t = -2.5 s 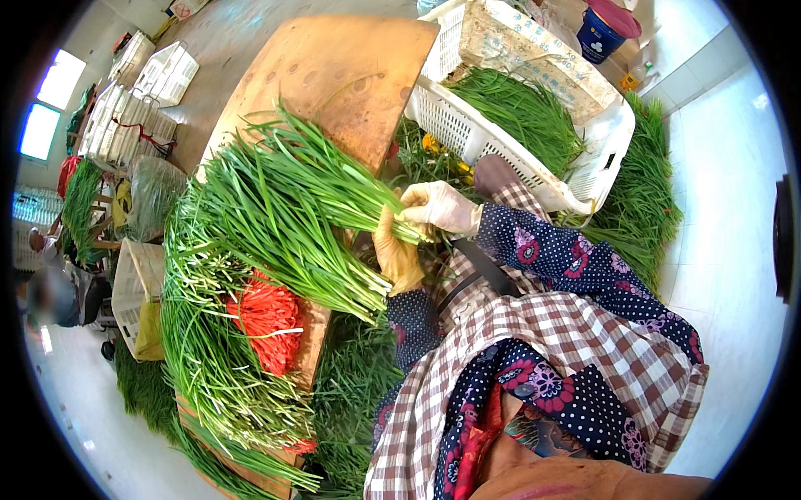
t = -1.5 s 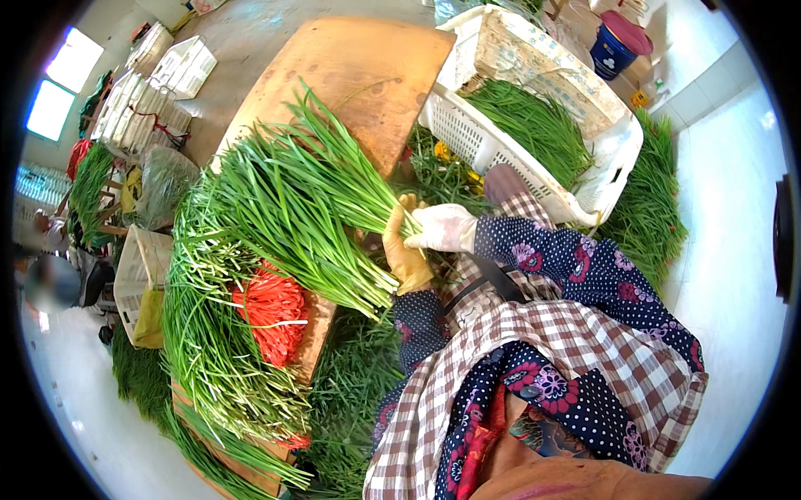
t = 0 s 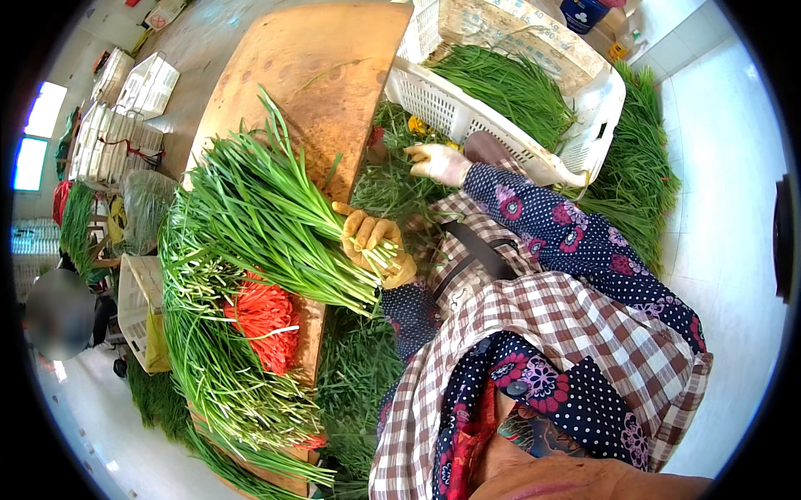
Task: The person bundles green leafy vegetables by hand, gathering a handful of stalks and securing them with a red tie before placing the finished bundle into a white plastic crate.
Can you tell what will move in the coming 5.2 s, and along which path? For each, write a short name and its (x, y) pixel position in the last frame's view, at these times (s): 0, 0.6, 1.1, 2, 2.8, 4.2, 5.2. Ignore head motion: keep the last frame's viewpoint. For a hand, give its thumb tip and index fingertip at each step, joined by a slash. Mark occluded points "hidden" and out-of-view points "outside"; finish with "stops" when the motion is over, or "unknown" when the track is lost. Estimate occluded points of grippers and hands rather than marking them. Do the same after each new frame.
bunch of trimmed garlic chives: (298, 206) (299, 193) (303, 203) (293, 218) (282, 195) (330, 191) (329, 203)
left hand: (347, 237)/(336, 205) (352, 229)/(352, 190) (347, 229)/(349, 194) (325, 276)/(341, 256) (391, 215)/(394, 211) (395, 225)/(384, 214) (348, 244)/(355, 228)
right hand: (413, 175)/(406, 155) (412, 154)/(408, 155) (402, 154)/(397, 145) (335, 227)/(347, 207) (350, 225)/(331, 198) (406, 257)/(395, 212) (379, 225)/(373, 199)

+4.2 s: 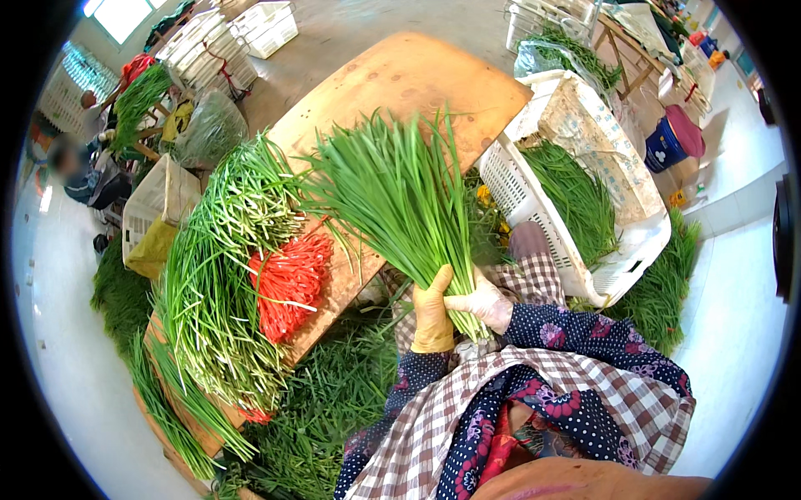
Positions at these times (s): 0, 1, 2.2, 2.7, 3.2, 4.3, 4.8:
bunch of trimmed garlic chives: (407, 212) (400, 221) (346, 51) (348, 66) (344, 110) (368, 162) (345, 155)
left hand: (449, 269)/(441, 255) (401, 265)/(410, 255) (385, 112)/(339, 72) (390, 134)/(373, 109) (358, 136)/(368, 130) (377, 161)/(331, 180) (374, 166)/(337, 172)
right hand: (444, 300)/(449, 259) (434, 262)/(436, 238) (375, 112)/(393, 49) (378, 136)/(388, 99) (371, 141)/(384, 119) (382, 155)/(393, 158) (338, 180)/(341, 165)

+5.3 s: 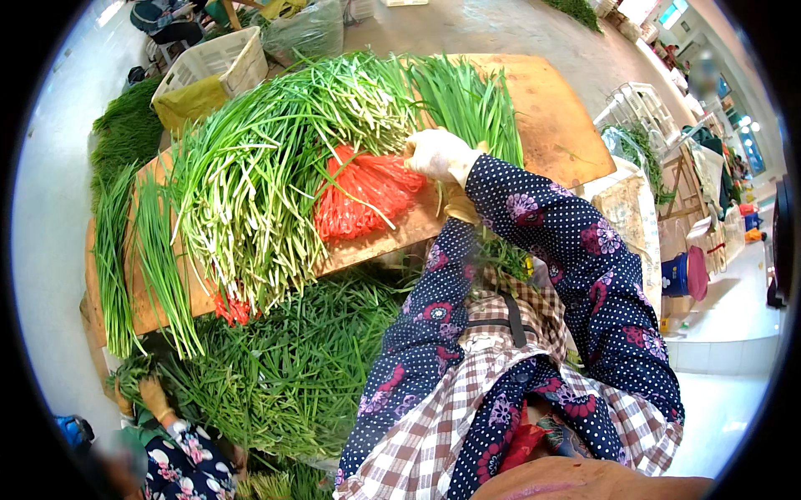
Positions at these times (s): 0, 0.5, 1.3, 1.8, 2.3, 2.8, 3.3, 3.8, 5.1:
bunch of trimmed garlic chives: (476, 115) (476, 115) (476, 115) (476, 115) (476, 115) (476, 115) (477, 133) (514, 148) (586, 111)
red plastic tie: hidden hidden (468, 143) (550, 128) (578, 124) (649, 140) stops
left hand: (489, 152)/(442, 130) (436, 150)/(408, 146) (407, 150)/(380, 151) (415, 183)/(408, 164) (481, 233)/(483, 221) (457, 194)/(419, 168) (477, 162)/(440, 152) (483, 165)/(474, 148) (565, 100)/(553, 102)
right hand: (405, 165)/(409, 160) (394, 147)/(391, 137) (497, 141)/(491, 118) (622, 117)/(623, 107) (614, 154)/(614, 146) (542, 178)/(546, 155) (488, 166)/(480, 168) (505, 183)/(514, 156) (584, 120)/(578, 131)

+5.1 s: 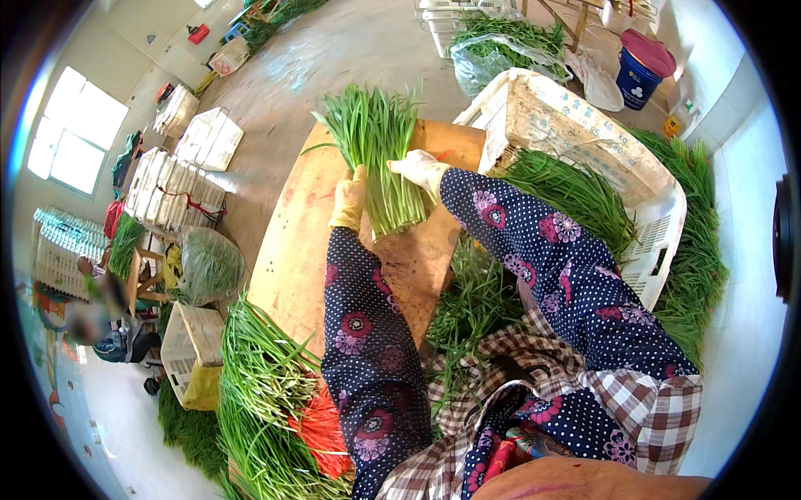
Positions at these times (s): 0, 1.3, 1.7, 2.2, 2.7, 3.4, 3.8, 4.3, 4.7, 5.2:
bunch of trimmed garlic chives: (379, 156) (355, 150) stops
bunch of untrimmed garlic chives: hidden (548, 222) (548, 222) (534, 232) (537, 208) (562, 181) (562, 193) (561, 194) (569, 177) (624, 169)
left hand: (360, 166)/(361, 170) (476, 191)/(467, 172) (523, 236)/(518, 217) (548, 248)/(540, 224) (554, 250)/(544, 224) (507, 165)/(495, 169) (507, 187)/(505, 186) (513, 191)/(504, 195) (516, 185)/(498, 198) (498, 206)/(491, 210)
right hand: (388, 164)/(400, 169) (570, 217)/(571, 215) (495, 201)/(509, 171) (491, 221)/(508, 216) (500, 194)/(502, 187) (519, 172)/(514, 156) (528, 169)/(535, 152) (528, 164)/(534, 159) (530, 173)/(530, 162) (630, 156)/(623, 122)

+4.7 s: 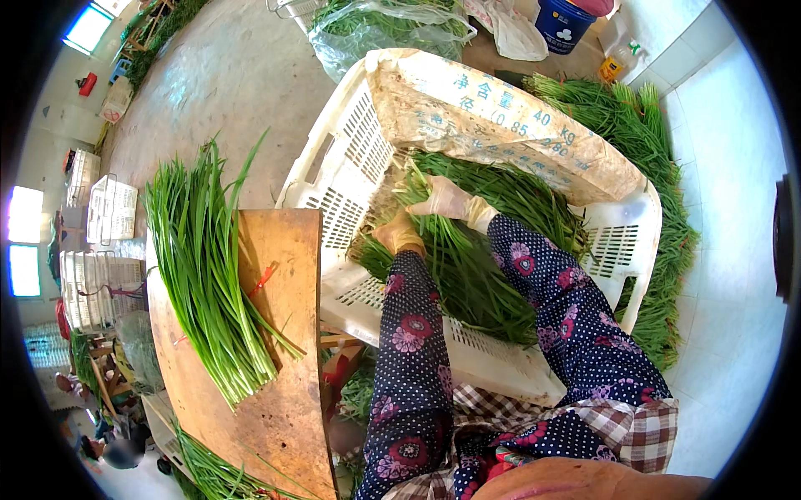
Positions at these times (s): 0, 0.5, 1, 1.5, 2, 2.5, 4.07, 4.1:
bunch of untrimmed garlic chives: (453, 237) (524, 230) (571, 248) (625, 268) (703, 301) (690, 316) (644, 341) (655, 347)
left hand: (401, 208)/(385, 224) (389, 226)/(383, 230) (388, 214)/(360, 216) (442, 203)/(444, 204) (407, 208)/(394, 210) (549, 264)/(531, 197) (456, 290)/(415, 248) (459, 297)/(410, 249)
right hand: (410, 214)/(410, 191) (534, 208)/(525, 156) (597, 214)/(584, 149) (665, 240)/(659, 161) unknown

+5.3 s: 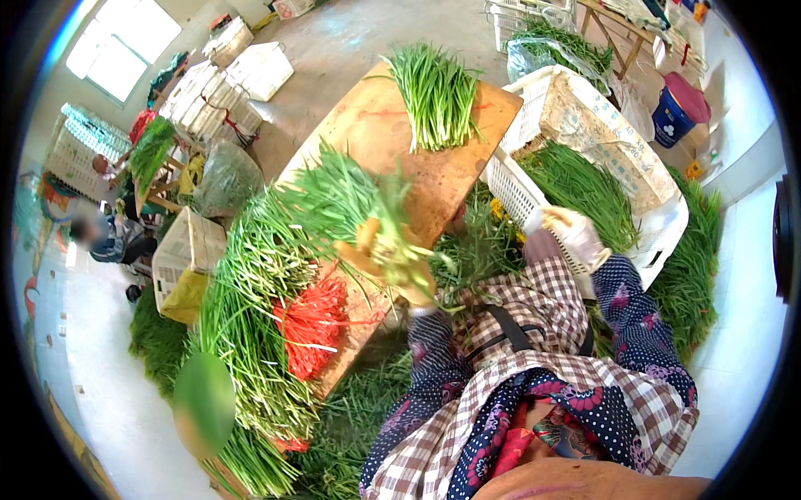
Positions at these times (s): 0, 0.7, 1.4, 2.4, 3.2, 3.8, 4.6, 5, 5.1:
bunch of untrimmed garlic chives: (357, 219) (395, 258) (419, 259) (317, 119) (316, 126) (248, 224) (240, 225) (209, 258) (209, 261)
loose chive scraps: hidden hidden hidden hidden hidden hidden (361, 200) (468, 244) (457, 248)
left hand: (387, 250)/(334, 238) (481, 312)/(464, 298) (439, 270)/(435, 256) (319, 100)/(283, 76) outside (109, 187)/(124, 176) (75, 181)/(74, 139) unknown
right hand: (550, 220)/(543, 204) (440, 264)/(433, 286) (461, 298)/(449, 246) (312, 153)/(297, 65) (225, 89)/(223, 37) (354, 116)/(342, 27) (388, 222)/(379, 209) (497, 253)/(490, 228) (495, 267)/(491, 221)

